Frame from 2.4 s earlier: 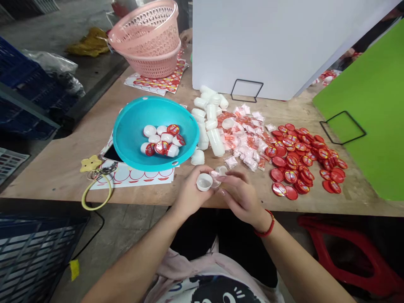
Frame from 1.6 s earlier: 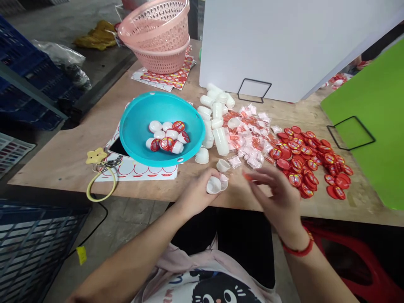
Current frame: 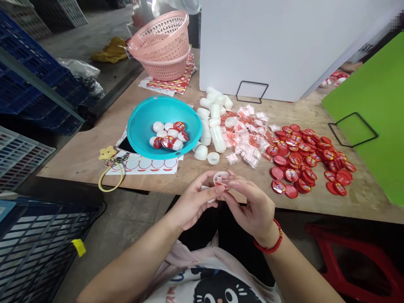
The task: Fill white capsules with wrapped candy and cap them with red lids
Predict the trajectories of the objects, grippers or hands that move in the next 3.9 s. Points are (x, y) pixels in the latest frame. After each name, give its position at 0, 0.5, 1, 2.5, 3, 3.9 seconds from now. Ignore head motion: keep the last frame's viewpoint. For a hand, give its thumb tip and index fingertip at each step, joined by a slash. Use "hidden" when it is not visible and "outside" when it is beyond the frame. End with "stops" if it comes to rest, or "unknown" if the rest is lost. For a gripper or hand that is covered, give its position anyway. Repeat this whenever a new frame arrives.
white capsule cup: (221, 179) (221, 183) (220, 182) (200, 180) (211, 177) (212, 171)
white capsule cup: (208, 194) (210, 199) (207, 190) hidden hidden (193, 173)
white capsule cup: (213, 157) (213, 157) (213, 157) (208, 151) stops
red lid: (278, 186) (278, 186) (282, 183) (218, 159) (205, 165) (209, 162)
pink wrapped candy: (222, 178) (223, 185) (220, 182) (195, 178) hidden hidden
left hand: (224, 186)/(225, 175) (228, 187)/(226, 172) (222, 184)/(223, 174) (194, 178)/(194, 172) (207, 171)/(211, 165) (205, 163)/(210, 154)
right hand: (226, 193)/(229, 183) (273, 183)/(285, 168) (272, 181)/(275, 179) (216, 159)/(208, 152) (208, 176)/(200, 164) (209, 169)/(203, 159)

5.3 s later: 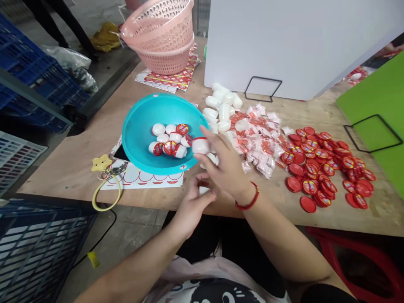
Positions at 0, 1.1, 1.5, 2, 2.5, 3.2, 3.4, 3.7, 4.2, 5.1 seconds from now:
white capsule cup: (201, 146) (192, 149) stops
white capsule cup: (204, 189) (221, 185) (223, 185) (224, 185) (225, 186) (226, 185) (227, 185) (227, 184) (224, 183) (225, 186)
red lid: (200, 139) (195, 153) stops
red lid: hidden hidden hidden hidden hidden (283, 181) (240, 195) (232, 199) (226, 190) (226, 184)
red lid: hidden hidden hidden hidden hidden hidden (240, 198) (238, 194) (233, 187) (244, 178)
left hand: (217, 187)/(211, 177) (226, 191)/(227, 183) (227, 191)/(227, 187) (224, 190)/(225, 181) (222, 191)/(230, 186) (227, 191)/(231, 188) (226, 190)/(231, 186) (225, 189)/(230, 186) (223, 191)/(229, 173) (225, 186)/(228, 174)
right hand: (197, 154)/(198, 130) (231, 196)/(220, 187) (246, 151)/(245, 147) (236, 184)/(228, 183) (235, 200)/(226, 188) (276, 185)/(273, 180) (239, 197)/(236, 194) (234, 199)/(230, 197) (230, 187)/(230, 184) (241, 174)/(240, 172)

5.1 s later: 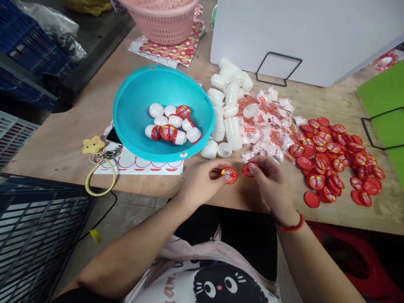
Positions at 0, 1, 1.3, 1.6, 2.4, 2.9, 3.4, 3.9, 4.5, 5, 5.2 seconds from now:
white capsule cup: (228, 178) (243, 184) (250, 198) (239, 187) (167, 140) stops
white capsule cup: (225, 150) (225, 150) (225, 150) (225, 150) (229, 154) (225, 180) (227, 180) (233, 179) (238, 177) (236, 181) (233, 180)
red lid: (229, 175) (242, 193) (250, 207) (238, 197) (161, 143) stops
red lid: (249, 170) hidden hidden hidden (248, 184) stops
pink wrapped candy: hidden hidden hidden hidden hidden hidden hidden (284, 154) (257, 176) (245, 184) (238, 183)
orange candy in clear wrapper: hidden hidden hidden hidden hidden hidden (291, 160) (294, 150) (277, 162) (254, 179) (265, 178)
left hand: (228, 177)/(233, 165) (245, 195)/(247, 174) (248, 209)/(255, 189) (235, 195)/(240, 174) (220, 197)/(219, 176) (240, 193)/(234, 174) (236, 195)/(235, 174) (244, 186)/(242, 171) (248, 190)/(245, 166) (243, 180)/(245, 167) (241, 179)/(240, 166)
right hand: (247, 165)/(245, 163) (251, 195)/(250, 174) (254, 209)/(259, 187) (250, 204)/(257, 176) (231, 162)/(228, 162) (283, 157)/(283, 152) (282, 159)/(280, 156) (290, 161)/(283, 157) (266, 179)/(263, 177) (252, 187)/(249, 174) (262, 186)/(267, 174)

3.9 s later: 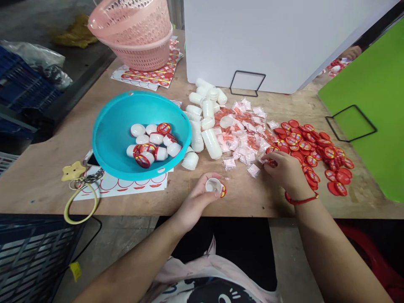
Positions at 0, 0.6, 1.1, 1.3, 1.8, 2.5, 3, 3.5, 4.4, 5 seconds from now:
white capsule cup: (213, 187) (218, 185) (217, 189) (214, 188) (213, 190) (215, 193) (211, 189) (204, 183) (206, 188) (222, 187)
red lid: (222, 190) (222, 190) (222, 190) (222, 190) hidden hidden hidden (223, 189) (211, 182) (228, 173)
pink wrapped candy: (262, 157) (232, 181) (221, 191) (217, 190) (214, 193) (212, 197) (209, 193) (201, 188) hidden hidden
orange candy in clear wrapper: (269, 152) (252, 166) (228, 185) (235, 183) (216, 186) (212, 190) (210, 189) (201, 184) hidden hidden
left hand: (221, 193)/(221, 178) (225, 196)/(223, 173) (220, 187)/(223, 174) (218, 187)/(218, 174) (217, 188)/(217, 174) (215, 192)/(218, 176) (212, 189)/(214, 177) (203, 183)/(204, 172) (192, 171)/(205, 168) (209, 194)/(215, 173)
right hand: (267, 163)/(261, 160) (240, 184)/(236, 181) (227, 193)/(223, 181) (233, 190)/(236, 179) (223, 192)/(212, 189) (220, 194)/(209, 192) (218, 204)/(210, 192) (219, 196)/(215, 185) (204, 203)/(195, 186) (216, 204)/(213, 182)

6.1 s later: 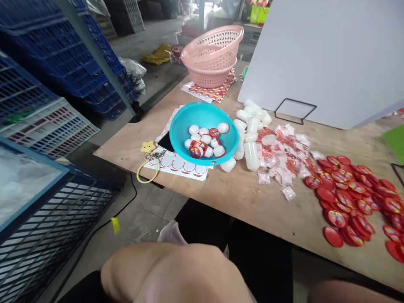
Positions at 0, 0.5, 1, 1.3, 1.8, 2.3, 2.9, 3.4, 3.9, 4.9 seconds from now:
white capsule cup: (228, 164) (228, 164) (229, 161) (228, 166) (243, 175) (246, 181) (246, 187) (235, 190) (242, 184) (240, 187)
white capsule cup: hidden hidden hidden (234, 166) (253, 175) (257, 183) (255, 189) (244, 191) (248, 185) (246, 187)

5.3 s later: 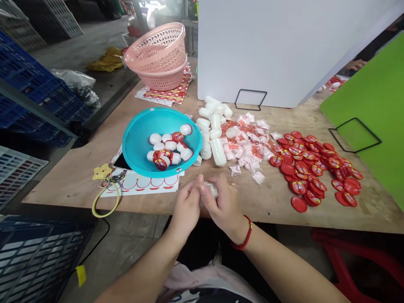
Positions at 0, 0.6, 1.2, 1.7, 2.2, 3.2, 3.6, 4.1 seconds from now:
white capsule cup: (206, 190) (212, 204) (213, 209) (211, 194) (209, 182) (218, 260) (211, 256) hidden
white capsule cup: (211, 191) (217, 203) (224, 199) (233, 188) (231, 196) (217, 232) (210, 231) hidden
left hand: (203, 176)/(207, 192) (213, 186)/(214, 200) (217, 189)/(218, 201) (213, 184)/(216, 180) (212, 183)/(215, 180) (216, 208)/(228, 247) (211, 213)/(221, 239) unknown
right hand: (202, 186)/(206, 186) (208, 214)/(210, 198) (229, 207)/(218, 209) (233, 194)/(235, 183) (230, 198)/(228, 189) (212, 245)/(221, 229) (208, 248)/(211, 228) (194, 217)/(193, 220)

